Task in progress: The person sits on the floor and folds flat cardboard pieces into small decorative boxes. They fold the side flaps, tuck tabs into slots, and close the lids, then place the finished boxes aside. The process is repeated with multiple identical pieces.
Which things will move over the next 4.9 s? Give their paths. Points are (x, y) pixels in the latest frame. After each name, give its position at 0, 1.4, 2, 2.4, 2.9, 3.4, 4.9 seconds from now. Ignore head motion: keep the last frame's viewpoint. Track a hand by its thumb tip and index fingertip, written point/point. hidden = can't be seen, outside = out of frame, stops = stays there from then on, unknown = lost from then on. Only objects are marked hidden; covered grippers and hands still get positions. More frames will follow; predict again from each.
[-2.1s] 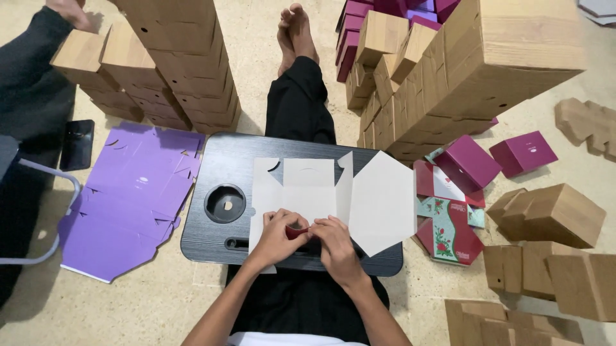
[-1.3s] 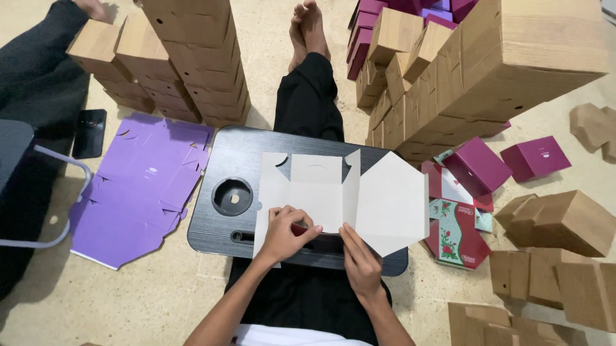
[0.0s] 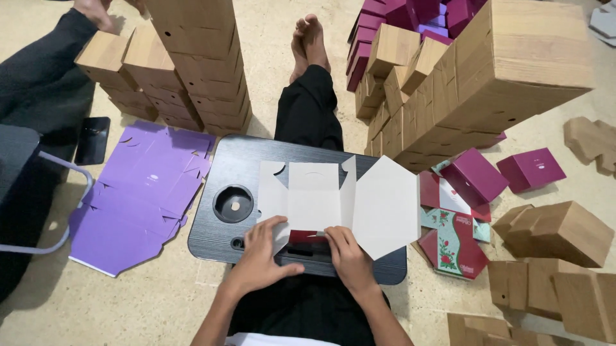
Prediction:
red and green floral cardboard box: (335, 204) (335, 199) (341, 199) (303, 210) (315, 224) (319, 221) (315, 214)
left hand: (306, 269)/(285, 221) (293, 228)/(298, 224) (312, 236)/(319, 230) (312, 256)/(313, 249) (316, 280)/(314, 256) (313, 277)/(318, 268) (332, 249)/(321, 253)
right hand: (327, 236)/(327, 231) (328, 229)/(319, 224) (322, 229)/(318, 234) (331, 231)/(321, 226) (319, 326)/(326, 299) (360, 302)/(368, 303) (347, 249)/(349, 248)

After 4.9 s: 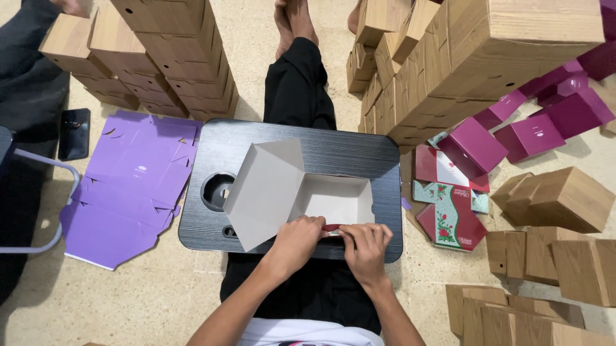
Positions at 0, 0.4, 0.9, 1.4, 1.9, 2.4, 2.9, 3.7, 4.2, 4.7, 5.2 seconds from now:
red and green floral cardboard box: (306, 197) (303, 196) (307, 199) (305, 204) (302, 197) (302, 199) (294, 203) (296, 185) (312, 166) (322, 162) (326, 163)
left hand: (326, 231)/(315, 235) (323, 232)/(318, 235) (321, 269)/(315, 260) (282, 254)/(300, 241) (302, 232)/(301, 228) (313, 232)/(312, 223) (308, 236)/(308, 225) (306, 226)/(296, 203) (291, 194)/(270, 158) (290, 172)/(261, 137) (296, 170)/(294, 152)
right hand: (340, 231)/(342, 229) (342, 237)/(338, 228) (331, 235)/(337, 237) (334, 230)/(338, 234) (331, 228)/(330, 224) (335, 229)/(328, 225) (329, 232)/(317, 225) (323, 233)/(312, 222) (357, 198)/(361, 185) (360, 187)/(354, 189) (359, 174)/(359, 170)

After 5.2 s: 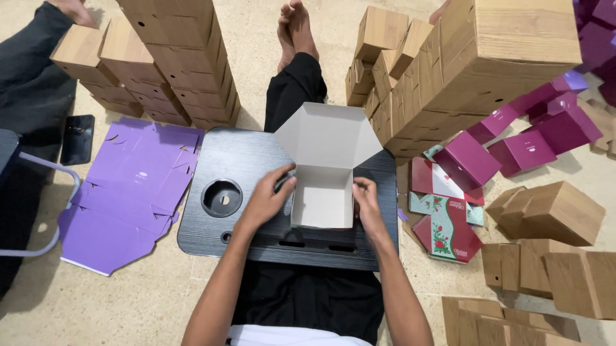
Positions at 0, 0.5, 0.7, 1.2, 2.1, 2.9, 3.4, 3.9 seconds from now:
red and green floral cardboard box: (324, 173) (325, 178) (324, 190) (326, 195) (318, 192) (318, 191) (325, 205) (404, 279)
left hand: (296, 179)/(294, 162) (288, 172)/(289, 153) (287, 180)/(294, 168) (291, 205)/(294, 184) (297, 220)/(300, 205) (293, 204)/(287, 180) (295, 221)/(294, 187) (361, 295)/(365, 254)
right hand: (357, 185)/(357, 181) (379, 181)/(360, 170) (359, 184)/(356, 172) (348, 199)/(357, 176) (340, 217)/(338, 203) (348, 191)/(346, 174) (358, 210)/(358, 185) (429, 258)/(424, 230)

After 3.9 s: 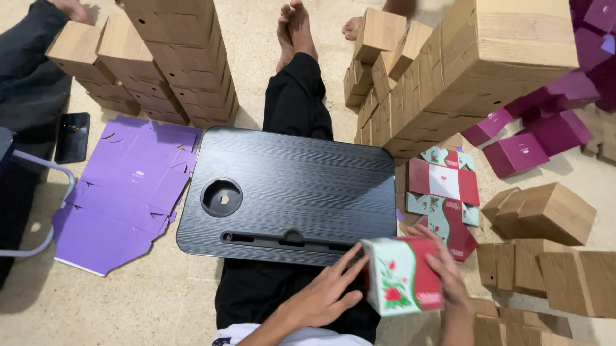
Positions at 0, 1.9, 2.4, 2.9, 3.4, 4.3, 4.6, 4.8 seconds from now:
left hand: (360, 291)/(364, 251) (290, 231)/(294, 221) stops

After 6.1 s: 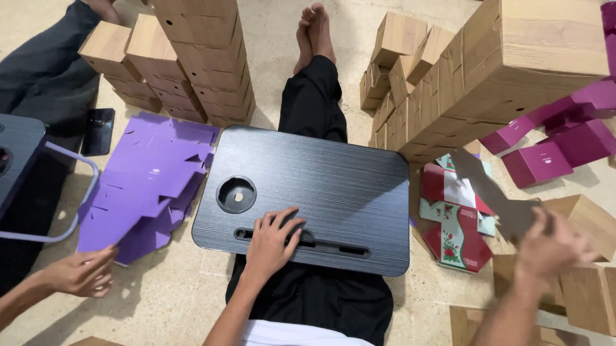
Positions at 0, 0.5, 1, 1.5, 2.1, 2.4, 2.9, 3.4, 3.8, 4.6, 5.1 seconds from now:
red and green floral cardboard box blank: (501, 197) (464, 205) (416, 216) (350, 231) (332, 221) (331, 231) (318, 237) (307, 240) stops
left hand: (299, 232)/(302, 221) (299, 230)/(302, 222) (300, 231)/(302, 223) (265, 226)/(297, 221) (275, 224)/(276, 218) (296, 220)/(286, 229) (326, 172)/(321, 141) (311, 169)/(314, 156) (313, 169)/(313, 156) (318, 176)/(329, 154) (331, 182)/(335, 161)

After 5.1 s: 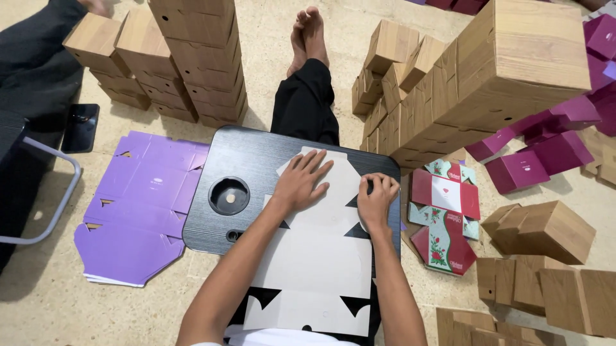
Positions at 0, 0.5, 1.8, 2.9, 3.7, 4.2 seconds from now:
left hand: (329, 184)/(333, 164) (329, 178)/(332, 163) (315, 170)/(313, 154) (297, 163)/(306, 161) (303, 179)/(306, 170) (309, 207)/(306, 198)
right hand: (364, 180)/(364, 182) (335, 187)/(333, 180) (325, 209)/(335, 192) stops

